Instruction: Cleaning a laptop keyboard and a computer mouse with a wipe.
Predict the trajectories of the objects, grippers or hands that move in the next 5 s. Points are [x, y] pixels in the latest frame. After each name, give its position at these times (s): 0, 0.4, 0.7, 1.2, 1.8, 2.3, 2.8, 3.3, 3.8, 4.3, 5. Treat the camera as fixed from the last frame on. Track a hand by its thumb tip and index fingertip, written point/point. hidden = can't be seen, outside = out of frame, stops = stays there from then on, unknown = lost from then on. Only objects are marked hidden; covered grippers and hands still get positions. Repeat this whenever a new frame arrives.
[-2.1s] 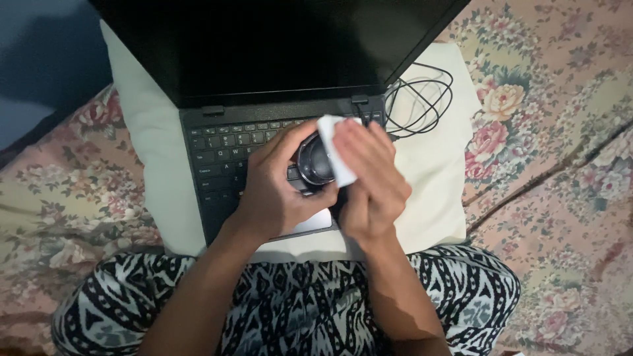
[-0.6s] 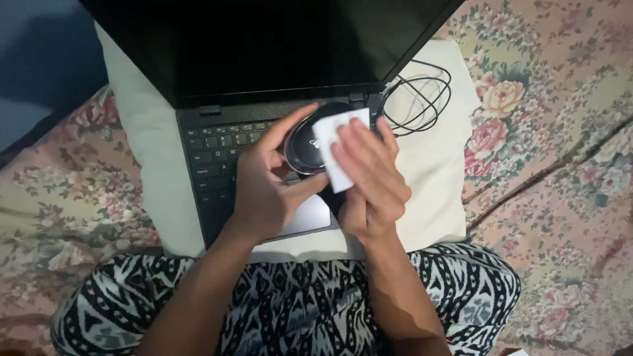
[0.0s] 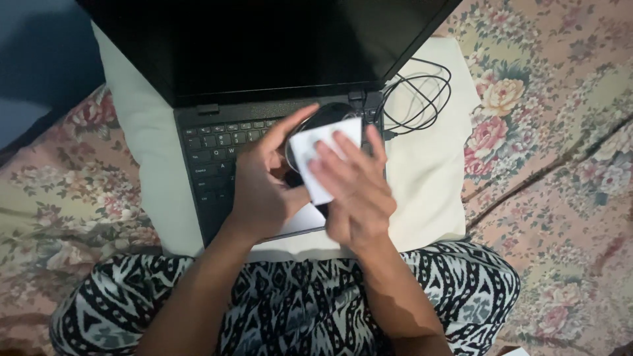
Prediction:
black wired computer mouse: [320, 137] [321, 138] [323, 150] [322, 154] [318, 149] [319, 150] [323, 152] [331, 152] [321, 145] [318, 136] [323, 134]
folded white wipe: [327, 157] [327, 155] [351, 137] [331, 151] [324, 153] [318, 163] [342, 143] [358, 132] [348, 137] [353, 140] [348, 142]
left hand: [329, 180]/[316, 110] [330, 177]/[313, 107] [337, 184]/[324, 115] [334, 189]/[325, 121] [340, 187]/[323, 115] [337, 184]/[323, 119] [333, 183]/[322, 117] [336, 179]/[330, 117] [338, 178]/[316, 112] [330, 167]/[323, 117] [320, 152]/[326, 117]
right hand: [340, 179]/[313, 159] [339, 174]/[317, 151] [366, 160]/[350, 124] [350, 168]/[321, 150] [339, 175]/[310, 155] [333, 179]/[303, 173] [361, 164]/[341, 134] [369, 157]/[356, 123] [359, 162]/[349, 126] [354, 174]/[348, 135] [348, 167]/[337, 138]

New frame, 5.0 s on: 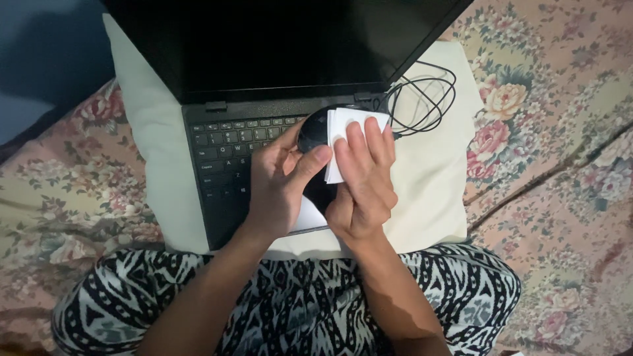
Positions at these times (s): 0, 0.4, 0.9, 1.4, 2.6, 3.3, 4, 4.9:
black wired computer mouse: [328, 133] [335, 134] [327, 147] [315, 138] [311, 134] [312, 137] [314, 138] [314, 130]
folded white wipe: [353, 142] [372, 127] [349, 131] [349, 131] [323, 142] [344, 128] [352, 124] [303, 165]
left hand: [325, 152]/[331, 117] [325, 152]/[338, 135] [306, 160]/[339, 138] [280, 134]/[330, 125] [274, 133]/[308, 112] [283, 138]/[318, 119] [285, 140]/[321, 116] [279, 136]/[313, 111]
right hand: [352, 168]/[343, 138] [373, 161]/[375, 120] [358, 150]/[353, 123] [356, 149]/[351, 123] [332, 159]/[314, 135] [350, 146]/[341, 113] [358, 142]/[351, 111] [312, 178]/[289, 159]

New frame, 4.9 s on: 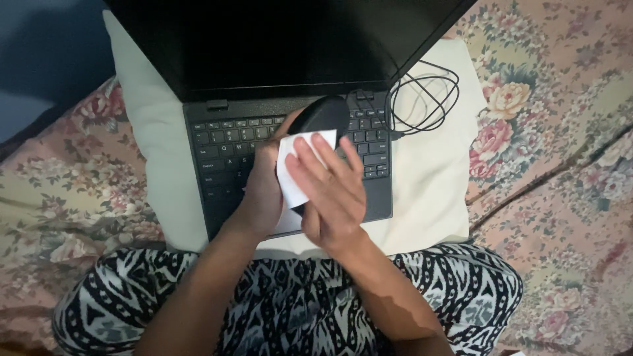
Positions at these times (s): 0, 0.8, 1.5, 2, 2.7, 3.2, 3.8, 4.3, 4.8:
black wired computer mouse: [315, 131] [315, 138] [321, 140] [317, 141] [322, 143] [320, 140] [314, 138] [319, 136] [323, 140]
folded white wipe: [305, 165] [340, 134] [353, 127] [338, 137] [351, 127] [335, 141] [327, 144] [319, 158] [342, 152]
left hand: [280, 136]/[315, 111] [287, 139]/[317, 114] [293, 142]/[327, 114] [289, 142]/[316, 115] [296, 145]/[329, 116] [292, 143]/[322, 116] [283, 140]/[312, 111] [312, 149]/[327, 114] [344, 179]/[325, 115]
right hand: [313, 178]/[291, 160] [352, 155]/[336, 120] [362, 149]/[352, 114] [353, 155]/[332, 125] [362, 149]/[350, 115] [343, 158]/[327, 131] [338, 161]/[320, 135] [334, 172]/[311, 147] [351, 167]/[337, 141]

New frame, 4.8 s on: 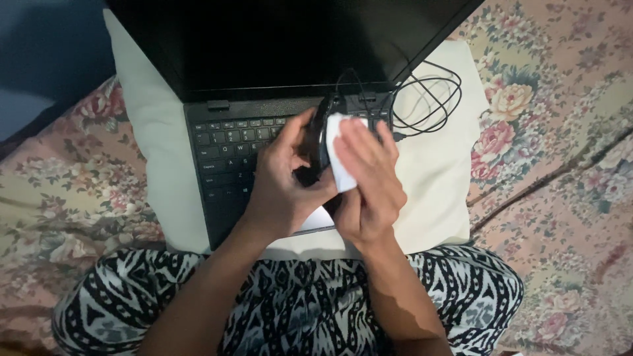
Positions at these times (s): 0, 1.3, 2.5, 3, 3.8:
folded white wipe: [344, 150] [348, 151] [332, 156] [346, 140] [327, 160]
left hand: [346, 178]/[327, 113] [341, 187]/[321, 106] [332, 167]/[324, 110] [337, 177]/[326, 114] [340, 175]/[326, 113]
right hand: [353, 166]/[339, 139] [356, 167]/[342, 142] [332, 174]/[313, 149] [357, 163]/[340, 132] [332, 181]/[313, 153]

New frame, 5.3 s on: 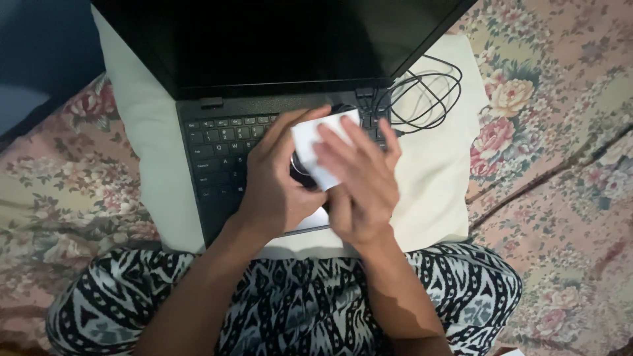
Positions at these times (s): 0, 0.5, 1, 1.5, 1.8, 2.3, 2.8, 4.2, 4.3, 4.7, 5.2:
folded white wipe: [325, 147] [329, 146] [355, 126] [346, 138] [322, 165] [346, 139] [361, 127] [333, 153] [339, 148] [343, 151] [358, 140]
left hand: [333, 177]/[325, 110] [334, 174]/[324, 109] [343, 171]/[323, 109] [345, 178]/[328, 113] [336, 173]/[328, 116] [341, 177]/[328, 114] [342, 174]/[327, 111] [335, 170]/[311, 115] [335, 176]/[312, 117] [337, 176]/[314, 122] [330, 168]/[315, 106]
right hand: [337, 164]/[318, 145] [338, 166]/[317, 142] [366, 147]/[354, 120] [358, 159]/[345, 135] [330, 194]/[303, 174] [357, 159]/[342, 133] [371, 146]/[361, 119] [339, 179]/[323, 148] [349, 170]/[335, 141] [348, 170]/[334, 144] [364, 169]/[355, 127]

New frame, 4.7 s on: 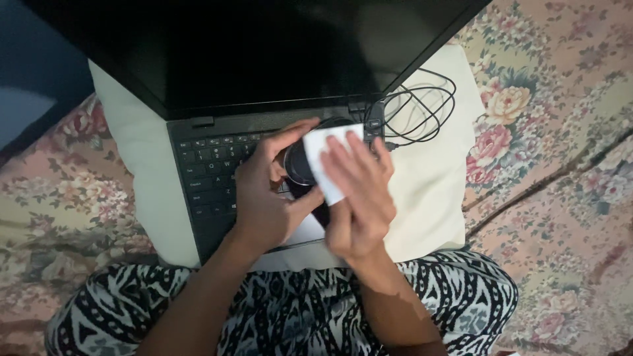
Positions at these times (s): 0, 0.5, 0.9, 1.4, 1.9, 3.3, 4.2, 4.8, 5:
black wired computer mouse: [318, 152] [314, 144] [323, 144] [329, 140] [326, 141] [324, 141] [328, 151] [327, 139] [331, 147]
folded white wipe: [333, 161] [349, 149] [361, 140] [348, 162] [355, 151] [330, 160] [355, 137] [325, 160] [362, 136]
left hand: [329, 184]/[304, 133] [321, 178]/[305, 116] [331, 183]/[306, 128] [325, 181]/[311, 127] [323, 180]/[307, 129] [339, 186]/[304, 124] [339, 187]/[320, 127] [324, 176]/[305, 118] [335, 179]/[323, 125]
right hand: [339, 179]/[324, 154] [355, 179]/[345, 138] [365, 164]/[365, 129] [350, 187]/[341, 152] [361, 171]/[352, 140] [349, 176]/[326, 161] [367, 161]/[357, 128] [341, 182]/[317, 158] [370, 158]/[364, 126]

